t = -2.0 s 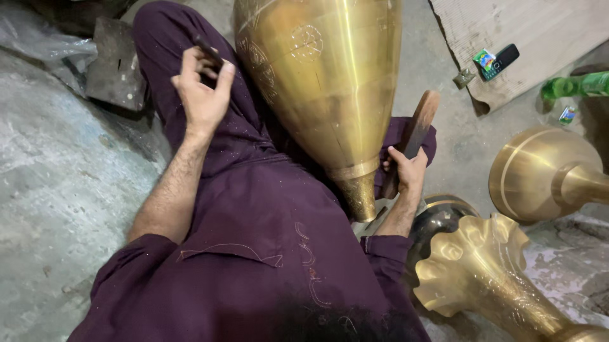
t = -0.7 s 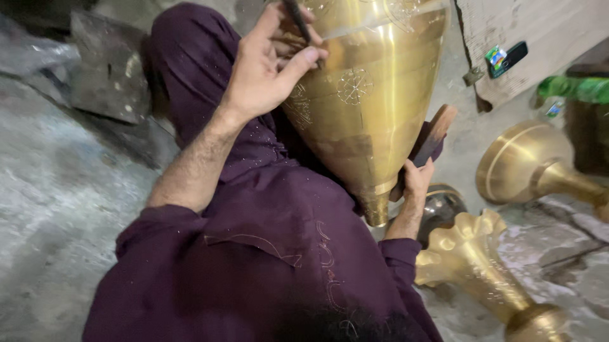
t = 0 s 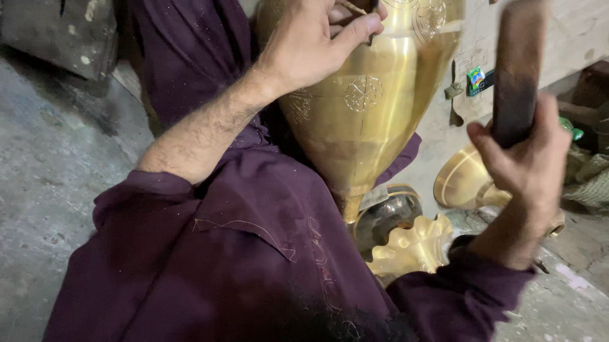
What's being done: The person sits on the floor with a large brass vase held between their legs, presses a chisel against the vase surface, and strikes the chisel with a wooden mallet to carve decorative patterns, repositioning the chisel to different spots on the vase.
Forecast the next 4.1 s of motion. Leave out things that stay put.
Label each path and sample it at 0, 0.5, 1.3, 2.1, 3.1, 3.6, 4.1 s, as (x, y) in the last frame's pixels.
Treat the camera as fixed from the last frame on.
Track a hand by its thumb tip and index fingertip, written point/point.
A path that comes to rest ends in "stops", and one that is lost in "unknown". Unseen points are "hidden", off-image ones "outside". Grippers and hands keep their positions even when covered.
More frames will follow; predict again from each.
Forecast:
dark metal chisel: (370, 14) outside outside outside outside outside outside
wooden mallet stick: (518, 76) outside outside outside outside outside outside
left hand: (372, 23)/(373, 10) (375, 9)/outside outside outside outside outside outside
right hand: (473, 127)/(510, 116) (518, 34)/(552, 0) outside outside outside outside outside

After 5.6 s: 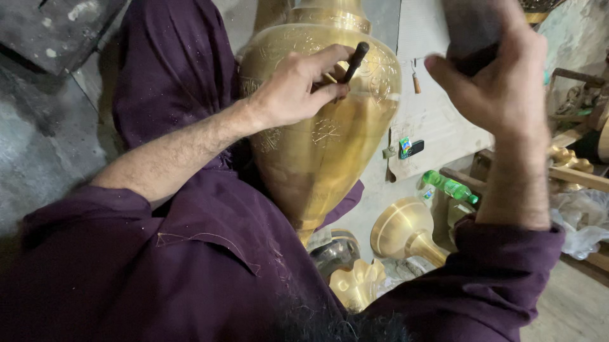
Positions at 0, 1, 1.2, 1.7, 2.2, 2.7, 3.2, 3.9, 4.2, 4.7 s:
dark metal chisel: (353, 66) (353, 72) (353, 76) (352, 77) (351, 80) (353, 82) (354, 86) (355, 92) (352, 79) (351, 104)
wooden mallet stick: (472, 33) (440, 60) (464, 59) (406, 66) (465, 68) (443, 79) (490, 80) (474, 91) (417, 85) (408, 130)
left hand: (344, 88)/(354, 58) (344, 95)/(354, 63) (345, 97)/(354, 65) (340, 99)/(352, 70) (342, 102)/(353, 68) (341, 101)/(354, 71) (346, 106)/(356, 75) (344, 111)/(356, 82) (345, 100)/(356, 78) (347, 122)/(355, 91)
right hand: (431, 70)/(455, 33) (434, 87)/(460, 67) (430, 86)/(463, 62) (439, 84)/(456, 74) (444, 99)/(477, 69) (443, 105)/(475, 80) (444, 98)/(478, 74) (445, 116)/(473, 93) (432, 116)/(457, 99) (391, 164)/(408, 160)

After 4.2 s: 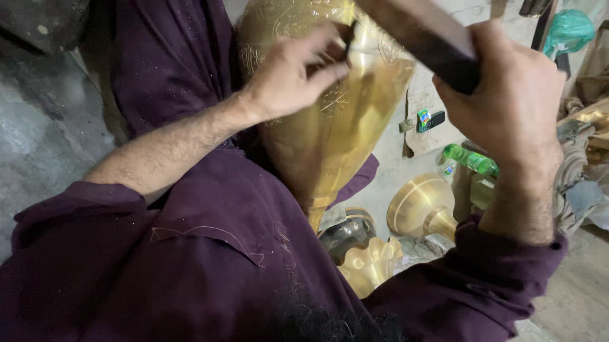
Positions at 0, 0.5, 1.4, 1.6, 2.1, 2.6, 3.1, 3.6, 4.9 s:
dark metal chisel: (348, 42) (350, 72) (352, 74) (352, 74) (353, 72) (354, 77) (354, 79) (354, 81) (350, 90)
wooden mallet stick: (426, 40) (422, 94) (400, 61) (393, 56) (417, 54) (448, 65) (455, 71) (447, 68) (454, 83)
left hand: (343, 68)/(354, 40) (348, 93)/(354, 56) (346, 91)/(354, 56) (346, 92)/(354, 59) (347, 92)/(357, 62) (347, 93)/(359, 65) (347, 97)/(358, 69) (344, 99)/(359, 72) (338, 108)/(349, 83)
right hand: (446, 76)/(475, 51) (404, 135)/(424, 129) (442, 95)/(454, 53) (429, 82)/(447, 54) (428, 82)/(454, 67) (428, 90)/(453, 68) (425, 89)/(456, 75) (431, 93)/(456, 72) (430, 96)/(462, 83)

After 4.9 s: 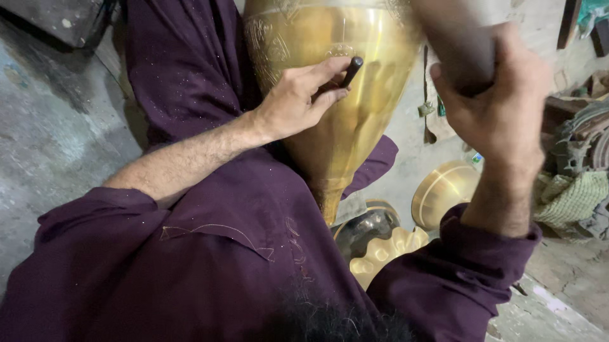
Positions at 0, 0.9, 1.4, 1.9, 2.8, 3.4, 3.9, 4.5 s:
dark metal chisel: (350, 73) (346, 84) (317, 52) (429, 43) (447, 87) (453, 84) stops
wooden mallet stick: (460, 46) (417, 55) (421, 69) (425, 165) (467, 137) (451, 126) (456, 122) (471, 138)
left hand: (339, 94)/(348, 65) (341, 101)/(351, 71) (324, 70)/(320, 45) (396, 62)/(433, 29) (426, 91)/(454, 88) (434, 83)/(460, 81) stops
right hand: (434, 64)/(469, 45) (429, 86)/(444, 68) (439, 112)/(463, 86) (386, 169)/(404, 164) (426, 140)/(439, 143) (431, 134)/(447, 136) (437, 133)/(451, 135) (443, 129)/(463, 133)

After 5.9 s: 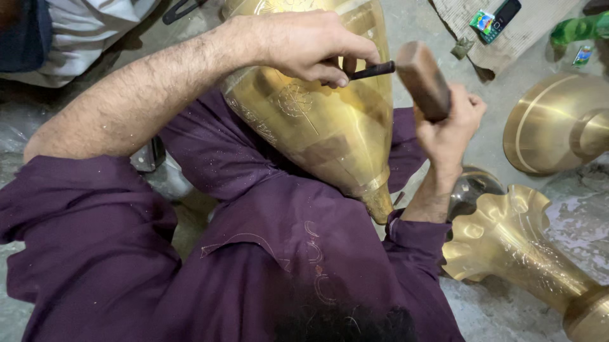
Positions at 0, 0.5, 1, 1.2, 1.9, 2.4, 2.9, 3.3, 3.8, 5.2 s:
dark metal chisel: (365, 72) (360, 76) (353, 81) (351, 82) (346, 83) (302, 100) (290, 111) (294, 117) (287, 119) (282, 122)
wooden mallet stick: (424, 83) (436, 86) (476, 95) (469, 98) (477, 91) (397, 116) (378, 129) (405, 153) (421, 153) (375, 132)
left hand: (344, 85)/(370, 66) (337, 90)/(366, 69) (335, 92)/(363, 72) (328, 92)/(358, 74) (325, 94)/(352, 74) (287, 117)/(312, 94) (274, 123)/(295, 102) (277, 125)/(293, 111) (269, 124)/(294, 112) (265, 129)/(288, 118)
right hand: (419, 98)/(437, 93) (421, 100)/(437, 95) (417, 103)/(438, 93) (420, 104)/(442, 92) (411, 106)/(425, 102) (394, 143)/(409, 127) (390, 162)/(399, 140) (377, 144)/(395, 137) (379, 141)/(396, 130) (392, 143)/(391, 128)

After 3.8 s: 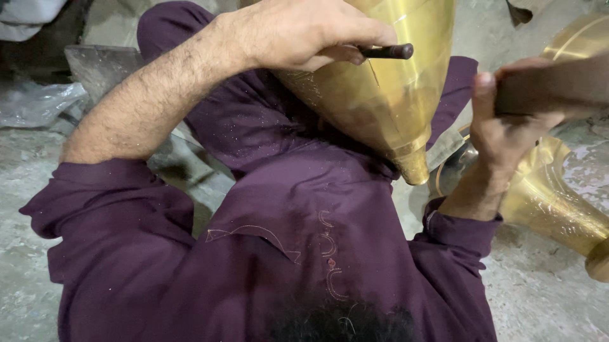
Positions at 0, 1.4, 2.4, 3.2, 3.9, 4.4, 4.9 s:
dark metal chisel: (383, 52) (379, 56) (364, 63) (340, 66) (345, 77) outside outside
wooden mallet stick: (547, 90) (469, 71) (537, 107) (434, 81) (429, 88) (492, 17) outside
left hand: (353, 61)/(400, 41) (350, 68)/(394, 49) (322, 63)/(384, 52) (330, 68)/(366, 60) (303, 70)/(350, 70) outside outside
right hand: (481, 80)/(516, 64) (486, 84)/(501, 63) (476, 81)/(512, 64) (467, 70)/(483, 63) (461, 79)/(478, 69) (478, 59)/(503, 40) (493, 8)/outside

